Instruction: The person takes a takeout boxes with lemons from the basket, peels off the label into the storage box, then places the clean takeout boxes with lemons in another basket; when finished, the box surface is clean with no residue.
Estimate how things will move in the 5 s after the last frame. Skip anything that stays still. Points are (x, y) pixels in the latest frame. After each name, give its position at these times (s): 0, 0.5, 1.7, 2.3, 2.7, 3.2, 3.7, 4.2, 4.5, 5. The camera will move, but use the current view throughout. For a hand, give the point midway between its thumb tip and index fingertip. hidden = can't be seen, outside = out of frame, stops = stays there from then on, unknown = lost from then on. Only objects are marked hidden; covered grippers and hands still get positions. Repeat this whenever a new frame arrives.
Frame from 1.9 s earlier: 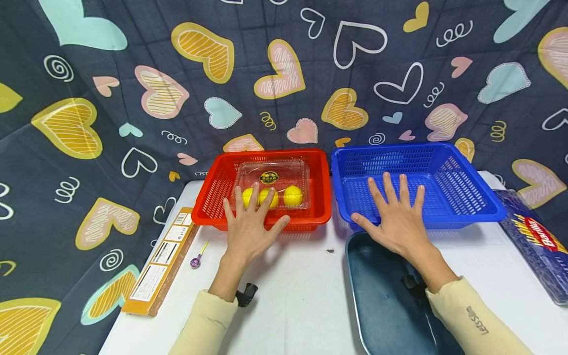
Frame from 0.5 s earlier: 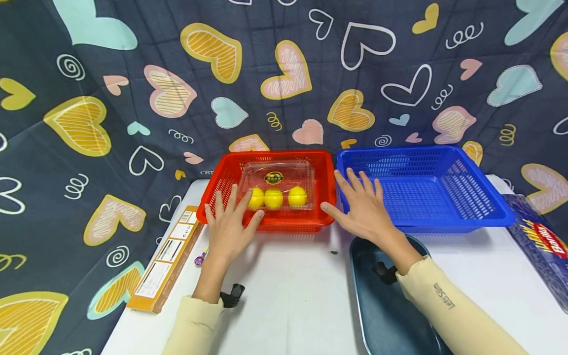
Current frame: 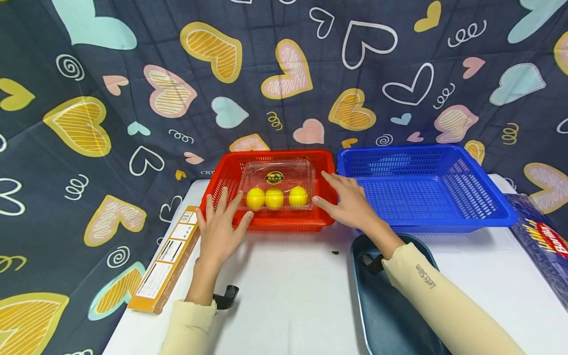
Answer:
clear plastic takeout box with lemons: (276, 184) (276, 184) (275, 185) (264, 186) (264, 186) (263, 186) (263, 187) (263, 184) (266, 180) (271, 172)
round black and gold label sticker: (274, 177) (274, 177) (274, 177) (263, 179) (263, 179) (262, 179) (262, 180) (260, 178) (262, 174) (267, 165)
left hand: (243, 203) (233, 205) (222, 214) unknown
right hand: (314, 185) (303, 185) (297, 182) (286, 182) (288, 181) (286, 182) (287, 182) (286, 176) (288, 173) (296, 164)

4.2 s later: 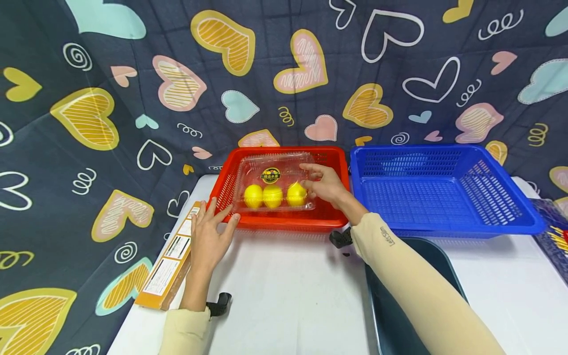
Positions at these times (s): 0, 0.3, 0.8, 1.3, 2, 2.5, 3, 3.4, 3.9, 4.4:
clear plastic takeout box with lemons: (273, 182) (276, 178) (283, 170) (291, 169) (303, 187) (316, 209) (315, 246) (307, 273) (306, 278) (304, 281)
round black and gold label sticker: (271, 176) (273, 172) (279, 163) (288, 159) (299, 179) (310, 204) (307, 241) (298, 271) stops
right hand: (297, 174) (299, 171) (309, 162) (322, 161) (342, 180) (355, 205) (356, 241) (343, 265) (339, 271) (337, 278)

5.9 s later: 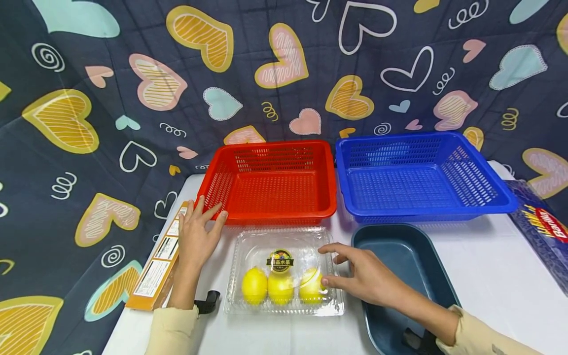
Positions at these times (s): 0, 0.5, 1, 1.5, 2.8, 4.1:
right hand: (317, 268) (324, 248) (319, 233) (302, 237) (272, 260) (276, 256)

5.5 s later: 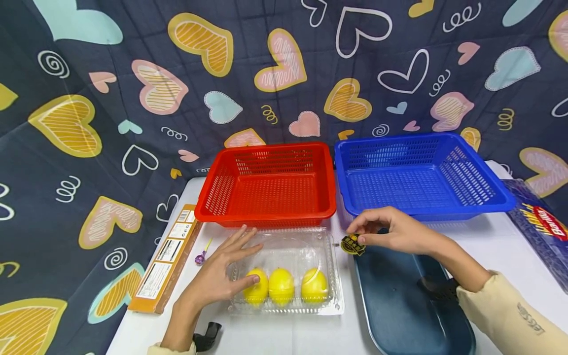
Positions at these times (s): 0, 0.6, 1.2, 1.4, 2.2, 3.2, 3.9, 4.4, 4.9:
round black and gold label sticker: (352, 245) (372, 263) stops
right hand: (350, 239) (370, 258) (372, 262) (372, 261) (375, 251) (435, 196) (475, 179) (475, 182) (477, 183)

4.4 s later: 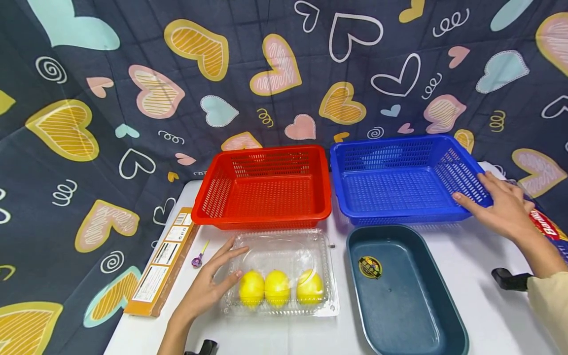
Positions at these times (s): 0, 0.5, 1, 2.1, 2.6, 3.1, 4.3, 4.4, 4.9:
clear plastic takeout box with lemons: (280, 273) (280, 273) (280, 272) (275, 276) (275, 269) (284, 250) (325, 200) (330, 198) (348, 187)
left hand: (241, 261) (242, 262) (241, 261) (234, 262) (229, 251) (234, 234) (275, 189) (281, 186) (301, 176)

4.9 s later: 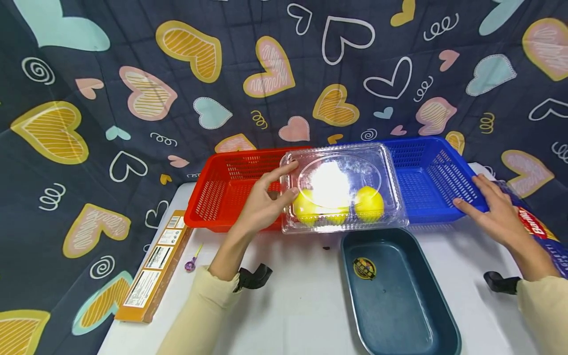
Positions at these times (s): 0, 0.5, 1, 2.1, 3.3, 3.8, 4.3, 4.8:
clear plastic takeout box with lemons: (342, 188) (359, 181) (373, 172) (391, 170) (394, 177) (389, 179) (385, 178) (384, 176)
left hand: (295, 178) (314, 171) (330, 162) (358, 159) (367, 167) (356, 171) (353, 168) (351, 171)

